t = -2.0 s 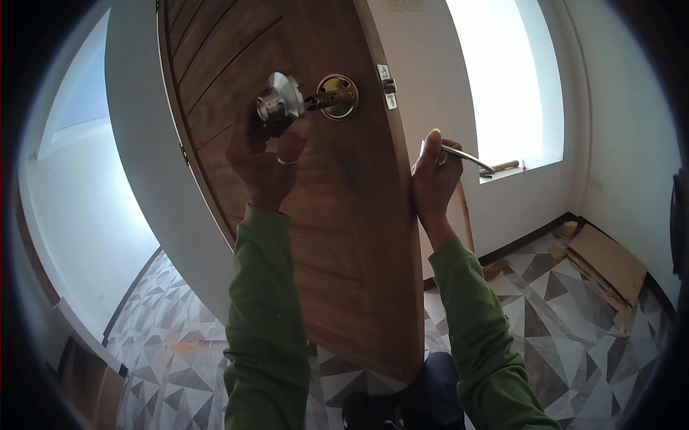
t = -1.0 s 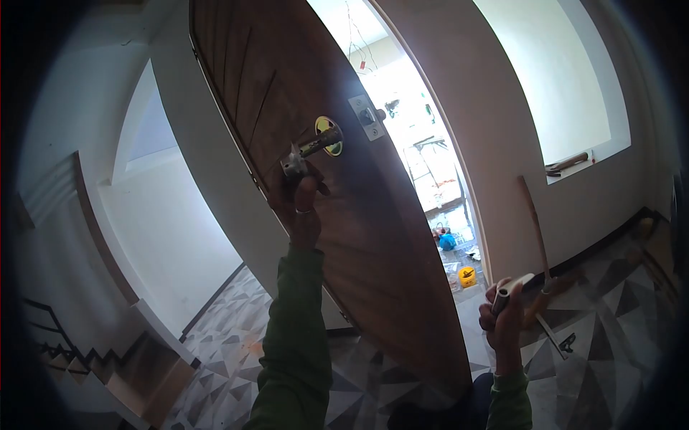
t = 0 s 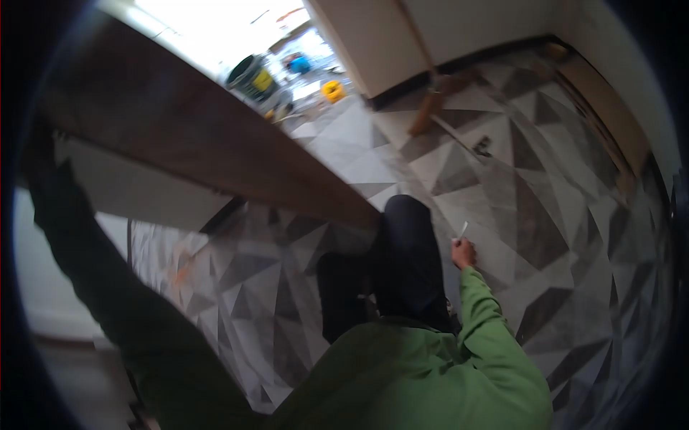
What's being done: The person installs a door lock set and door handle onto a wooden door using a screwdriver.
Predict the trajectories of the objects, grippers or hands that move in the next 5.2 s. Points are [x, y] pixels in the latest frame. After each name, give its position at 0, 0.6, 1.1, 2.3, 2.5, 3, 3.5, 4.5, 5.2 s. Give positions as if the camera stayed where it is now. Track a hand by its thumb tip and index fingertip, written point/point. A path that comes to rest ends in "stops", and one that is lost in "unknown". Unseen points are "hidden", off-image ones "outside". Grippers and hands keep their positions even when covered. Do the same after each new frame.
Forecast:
wooden panel door: [188, 134] [192, 110] [156, 84] [130, 58] [239, 160] stops
silver lever door handle: [462, 233] [459, 233] [469, 178] hidden hidden hidden hidden hidden hidden
right hand: [454, 239]/[458, 242] [458, 237]/[461, 240] [474, 179]/[469, 193] unknown

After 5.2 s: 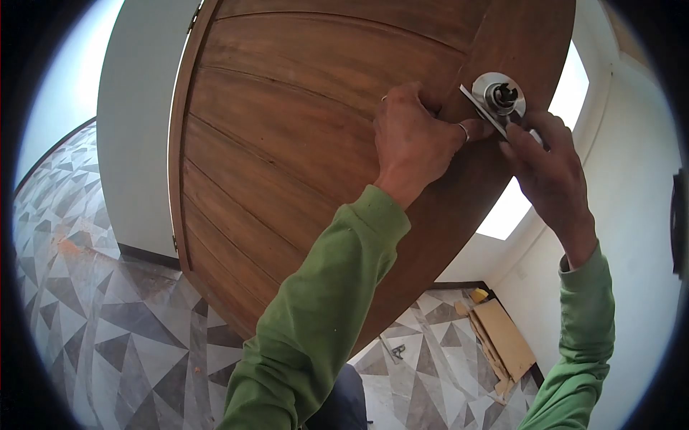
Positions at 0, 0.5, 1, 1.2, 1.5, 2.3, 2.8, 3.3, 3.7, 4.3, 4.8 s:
silver lever door handle: [493, 118] [504, 132] [398, 372] [338, 419] [331, 416] [356, 412] [334, 405] [329, 405] [323, 398] [321, 399] [316, 383]
small metal lock insert: [370, 422] [370, 422] [370, 422] [370, 422] [370, 422] [400, 403] [380, 397] [357, 403] [355, 402] hidden hidden
left hand: [478, 132]/[433, 118] [454, 133]/[439, 107] [398, 393]/[387, 365] [338, 417]/[335, 419] [332, 408]/[330, 414] [368, 420]/[357, 407] [341, 407]/[338, 400] [346, 412]/[332, 394] [344, 411]/[334, 392] [344, 405]/[333, 386] [333, 396]/[327, 376]
right hand: [511, 150]/[514, 129] [521, 161]/[521, 144] [408, 385]/[413, 382] outside/[354, 420] [390, 411]/[393, 414] [402, 404]/[403, 398] [381, 398]/[384, 393] [361, 405]/[360, 400] [356, 409]/[358, 402] [355, 405]/[362, 389] [345, 395]/[352, 377]

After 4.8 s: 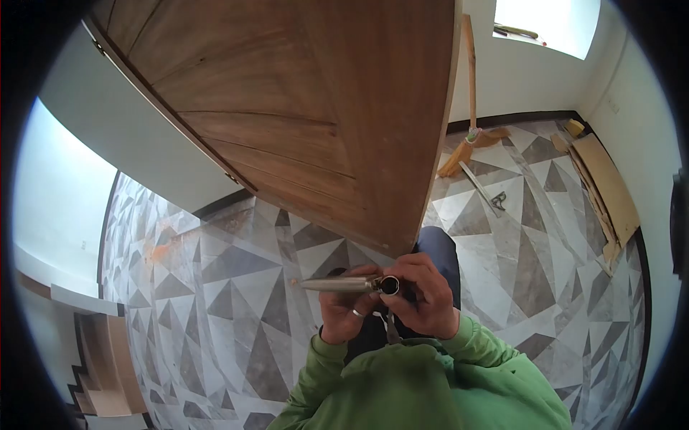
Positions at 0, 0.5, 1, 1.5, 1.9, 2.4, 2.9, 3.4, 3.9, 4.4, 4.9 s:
silver lever door handle: [347, 284] [323, 289] [308, 299] [290, 266] [144, 201] hidden hidden hidden hidden hidden hidden
left hand: [375, 297]/[370, 268] [357, 299]/[360, 268] [330, 307]/[343, 273] [311, 293]/[315, 267] [217, 221]/[179, 227] unknown
right hand: [384, 296]/[387, 271] [365, 301]/[371, 275] [356, 307]/[359, 281] [342, 274]/[343, 242] [196, 174]/[196, 146] unknown

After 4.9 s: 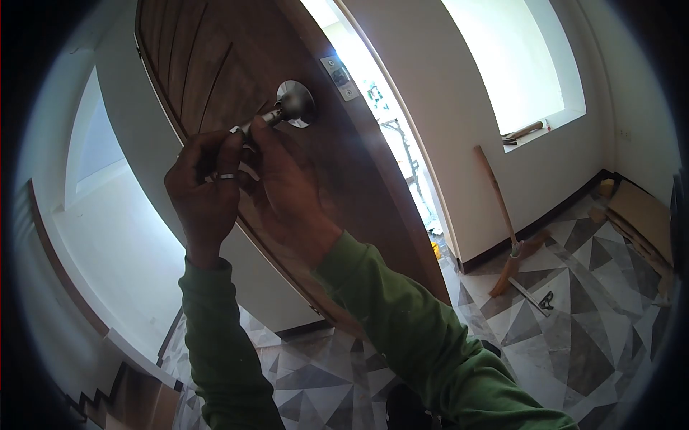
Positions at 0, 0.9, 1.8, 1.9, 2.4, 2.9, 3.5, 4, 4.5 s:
wooden panel door: [301, 177] [301, 177] [301, 177] [329, 230] [329, 265] [334, 307] [311, 305] [298, 322] [295, 336]
silver lever door handle: [250, 128] [256, 126] [262, 110] hidden hidden hidden hidden hidden hidden
left hand: [236, 140]/[232, 138] [247, 133]/[244, 122] [266, 126]/[253, 105] [284, 113]/[267, 98] [267, 112]/[244, 92] unknown
right hand: [262, 121]/[251, 129] [275, 114]/[268, 123] [439, 266]/[461, 238] [421, 299]/[429, 271] [413, 317]/[422, 300] [405, 333]/[418, 306] [408, 347]/[412, 307] [399, 375]/[397, 328] [417, 375]/[386, 351]

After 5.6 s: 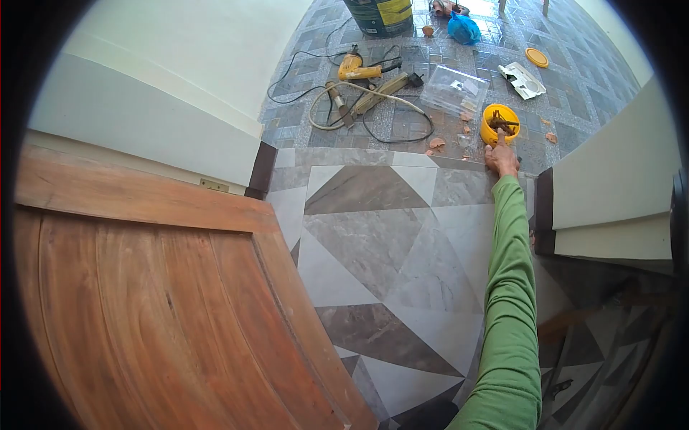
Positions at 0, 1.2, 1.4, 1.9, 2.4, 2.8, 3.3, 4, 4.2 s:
yellow tub of nails: [500, 125] [494, 382] [486, 407] [472, 429] stops
right hand: [486, 146]/[500, 129] [490, 401]/[495, 396] [480, 426]/[485, 422] [486, 413]/[492, 405] [482, 401]/[485, 394] [479, 402]/[482, 394] [479, 406]/[483, 398] [479, 403]/[483, 395] [480, 399]/[484, 391]

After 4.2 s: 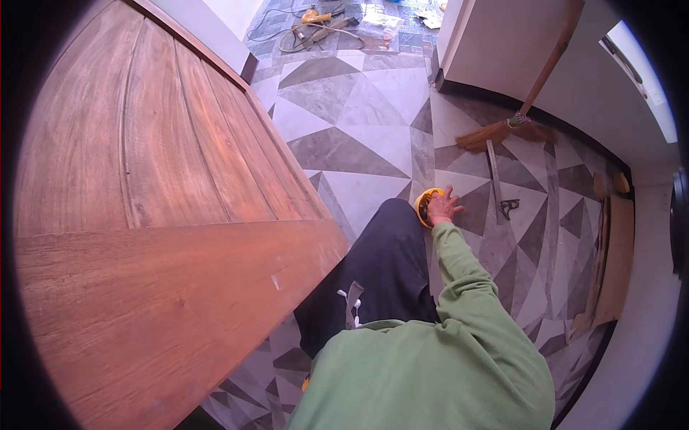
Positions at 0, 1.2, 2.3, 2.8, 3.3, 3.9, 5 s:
wooden panel door: [162, 188] [162, 188] [162, 188] [101, 210] hidden hidden hidden
right hand: [432, 199]/[434, 196] [430, 198]/[434, 194] [433, 196]/[437, 195] [429, 198]/[435, 194] [423, 193]/[424, 181] unknown

